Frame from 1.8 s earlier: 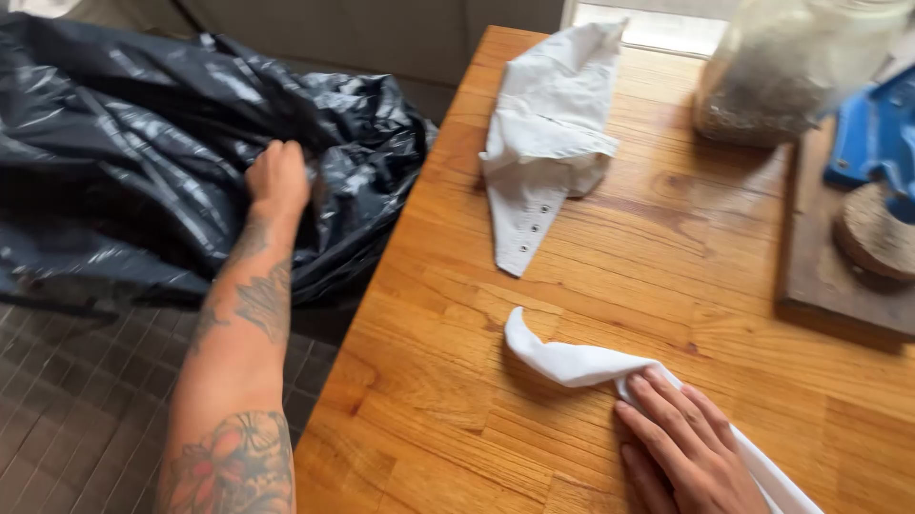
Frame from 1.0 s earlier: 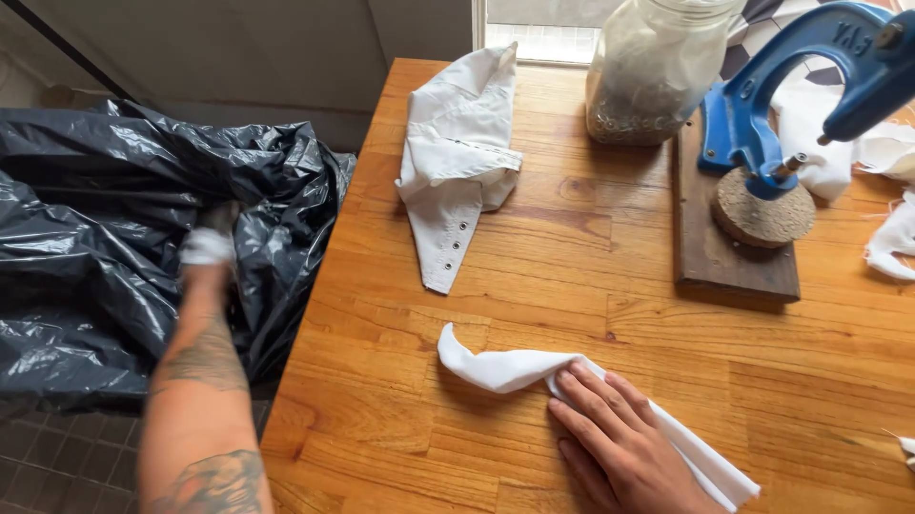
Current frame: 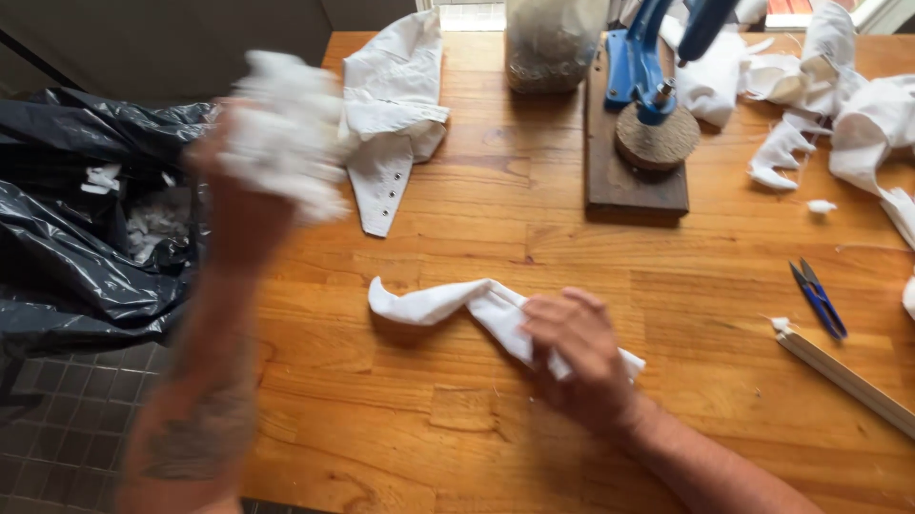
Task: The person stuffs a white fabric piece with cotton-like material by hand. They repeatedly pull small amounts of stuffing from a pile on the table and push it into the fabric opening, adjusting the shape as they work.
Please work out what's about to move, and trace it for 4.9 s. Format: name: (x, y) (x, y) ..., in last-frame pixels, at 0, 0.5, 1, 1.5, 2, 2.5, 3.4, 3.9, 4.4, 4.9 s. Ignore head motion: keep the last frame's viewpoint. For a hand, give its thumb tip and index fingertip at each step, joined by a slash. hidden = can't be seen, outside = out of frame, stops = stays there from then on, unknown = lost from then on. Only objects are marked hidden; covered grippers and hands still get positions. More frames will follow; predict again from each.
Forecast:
white horn-shaped fabric sleeve: (489, 306) (489, 306) (479, 301) (493, 281) (513, 266) (512, 258) (504, 240) stops
clump of white stuffing: (286, 136) (695, 289) (657, 269) (681, 274) (681, 274) (681, 274) (681, 274) (674, 271) (675, 282) (715, 317)
left hand: (301, 119)/(297, 120) (686, 297)/(721, 274) (605, 391)/(599, 346) (552, 362)/(549, 346) (551, 327)/(546, 314) (552, 319)/(541, 324) (543, 320)/(576, 284) (530, 326)/(578, 280) (542, 331)/(591, 285) (557, 339)/(590, 287)
right hand: (534, 340)/(522, 334) (696, 334)/(765, 256) (677, 296)/(722, 239) (602, 382)/(588, 361) (601, 359)/(604, 362) (620, 321)/(622, 331) (578, 330)/(583, 314) (641, 291)/(665, 248) (708, 271)/(721, 258) (598, 334)/(592, 325)

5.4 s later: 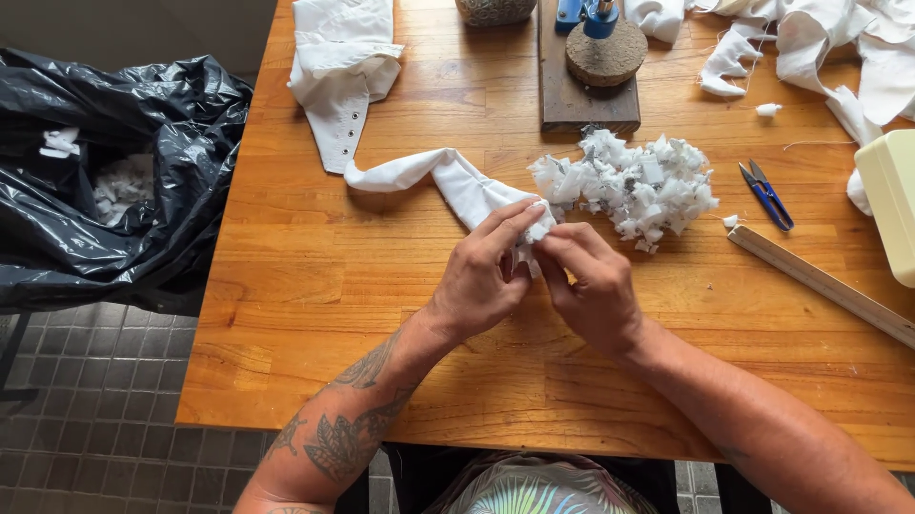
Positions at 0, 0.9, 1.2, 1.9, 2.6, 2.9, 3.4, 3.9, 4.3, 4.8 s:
white horn-shaped fabric sleeve: (460, 183) (449, 215) (443, 211) (444, 210) (443, 203) (446, 207) (443, 206) (441, 206) (442, 220) (456, 220)
clump of white stuffing: (629, 186) (629, 186) (629, 186) (629, 186) (629, 186) (629, 186) (626, 171) (555, 196) (569, 188) (569, 182)
left hand: (519, 263)/(545, 204) (517, 268)/(536, 205) (513, 261)/(529, 196) (524, 259)/(527, 193) (510, 259)/(530, 200) (523, 263)/(538, 201) (510, 258)/(521, 196) (518, 265)/(525, 193) (533, 278)/(554, 209) (537, 276)/(554, 210)
right hand: (541, 247)/(529, 243) (557, 272)/(533, 272) (560, 202)/(546, 155) (555, 236)/(556, 221) (527, 259)/(504, 247) (532, 243)/(527, 249) (617, 201)/(627, 183) (524, 248)/(516, 236) (545, 248)/(537, 254) (543, 237)/(566, 199)

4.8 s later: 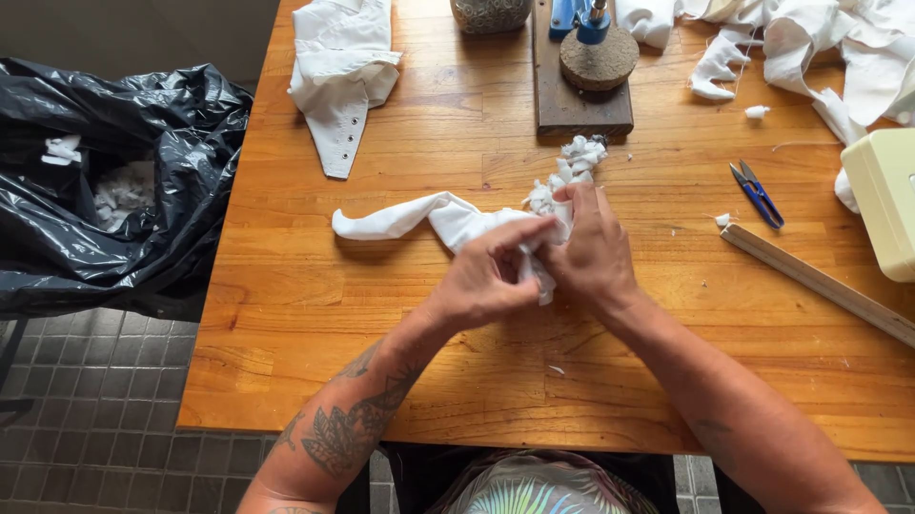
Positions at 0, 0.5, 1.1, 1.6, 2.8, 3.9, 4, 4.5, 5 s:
white horn-shaped fabric sleeve: (455, 221) (446, 215) (439, 228) (437, 225) (448, 209) (453, 215) (452, 215) (469, 208) (459, 206)
clump of white stuffing: (566, 183) (565, 198) (578, 165) stops
left hand: (536, 276)/(551, 211) (522, 263)/(529, 197) (529, 277)/(549, 207) (529, 269)/(542, 199) (524, 261)/(532, 195) (529, 273)/(545, 199) (529, 278)/(550, 199) (528, 272)/(554, 207) (524, 260)/(536, 188)
right hand: (541, 237)/(562, 200) (566, 249)/(567, 214) (531, 259)/(532, 251) (549, 244)/(532, 234) (602, 228)/(603, 211) (539, 242)/(528, 235) (549, 232)/(556, 213) (539, 236)/(544, 207) (541, 249)/(532, 233)

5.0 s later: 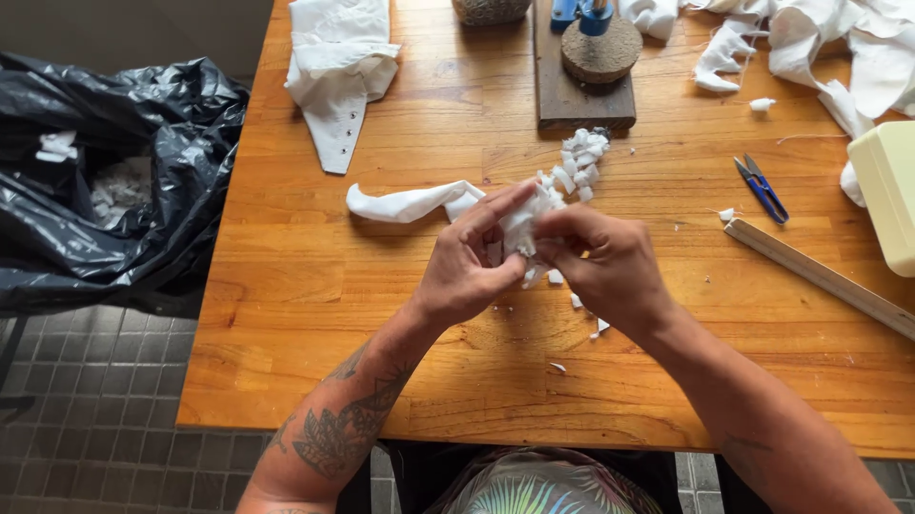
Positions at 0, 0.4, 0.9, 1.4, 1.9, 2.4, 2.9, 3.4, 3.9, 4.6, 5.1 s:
white horn-shaped fabric sleeve: (460, 201) (487, 208) (459, 204) (488, 198) (508, 196) (524, 207) (521, 202) (514, 202) (520, 206) (510, 189) (533, 197)
left hand: (526, 256)/(538, 184) (555, 295)/(577, 222) (520, 251)/(532, 191) (480, 242)/(486, 213) (489, 227)/(481, 196) (514, 236)/(502, 236) (504, 251)/(502, 213) (506, 225)/(490, 239) (511, 231)/(503, 193) (514, 243)/(509, 245) (535, 261)/(516, 260)
right hand: (543, 245)/(534, 229) (531, 259)/(535, 202) (527, 230)/(536, 220) (523, 267)/(521, 271) (530, 252)/(532, 250) (533, 241)/(523, 189) (541, 234)/(538, 200) (535, 224)/(540, 214) (523, 240)/(510, 179) (534, 227)/(541, 214) (536, 219)/(557, 175)

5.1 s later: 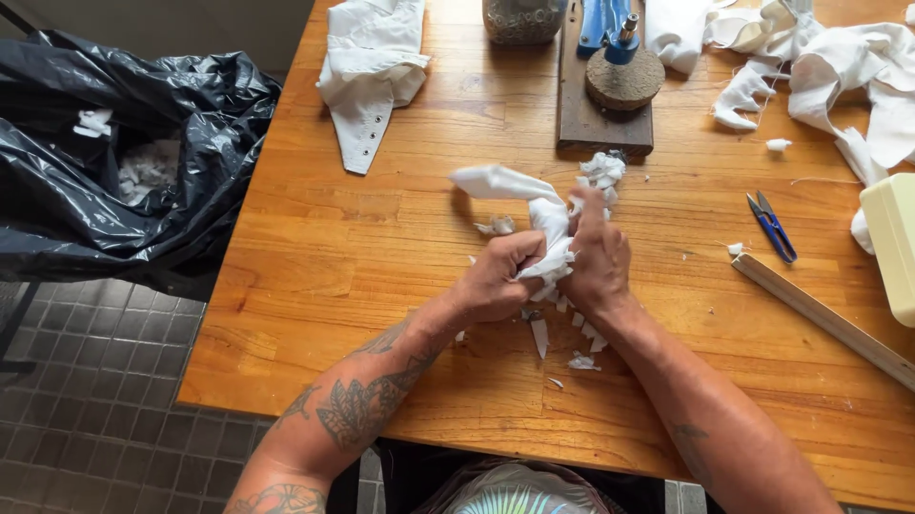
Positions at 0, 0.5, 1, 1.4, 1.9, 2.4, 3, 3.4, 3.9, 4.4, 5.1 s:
white horn-shaped fabric sleeve: (546, 214) (529, 194) (554, 198) (531, 201) (536, 187) (526, 201) (556, 200) (546, 194) (526, 207) (516, 216) (519, 216)
left hand: (543, 277)/(525, 274) (513, 222)/(511, 221) (545, 264)/(545, 258) (526, 240)/(520, 212) (540, 257)/(540, 247) (518, 239)/(515, 204) (542, 254)/(554, 242) (543, 242)/(537, 187) (515, 228)/(530, 195) (530, 253)/(557, 238) (511, 166)/(528, 177)
right hand: (547, 237)/(572, 196) (540, 239)/(539, 209) (570, 223)/(582, 227) (542, 237)/(541, 204) (552, 230)/(565, 223) (528, 241)/(535, 192) (549, 224)/(577, 206) (544, 236)/(568, 181) (528, 236)/(543, 186) (544, 229)/(564, 220) (511, 244)/(521, 197)

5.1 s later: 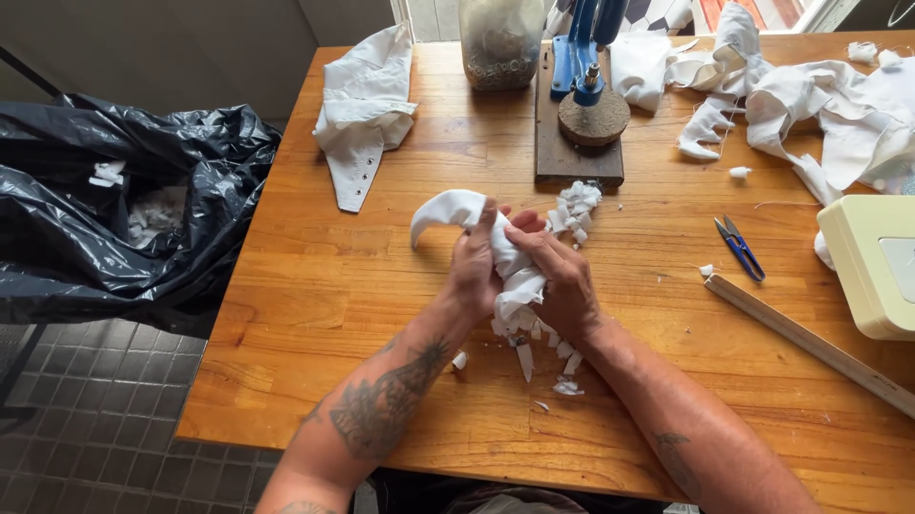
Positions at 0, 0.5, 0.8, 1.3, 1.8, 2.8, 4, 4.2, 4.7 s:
white horn-shaped fabric sleeve: (503, 246) (519, 241) (529, 232) (535, 243) (529, 239) (534, 249) (541, 236) (528, 252) (524, 257)
left hand: (493, 200)/(510, 209) (556, 229)/(559, 252) (558, 234)/(563, 251) (537, 221)/(557, 220) (529, 233)/(544, 233) (532, 220)/(552, 219) (558, 239)/(571, 248) (510, 205)/(542, 209) (520, 210)/(531, 204)
right hand: (497, 272)/(504, 228) (542, 251)/(546, 261) (545, 237)/(549, 202) (526, 271)/(538, 235) (529, 260)/(544, 248) (518, 267)/(542, 244) (561, 235)/(561, 237) (520, 266)/(541, 239) (513, 270)/(520, 230)

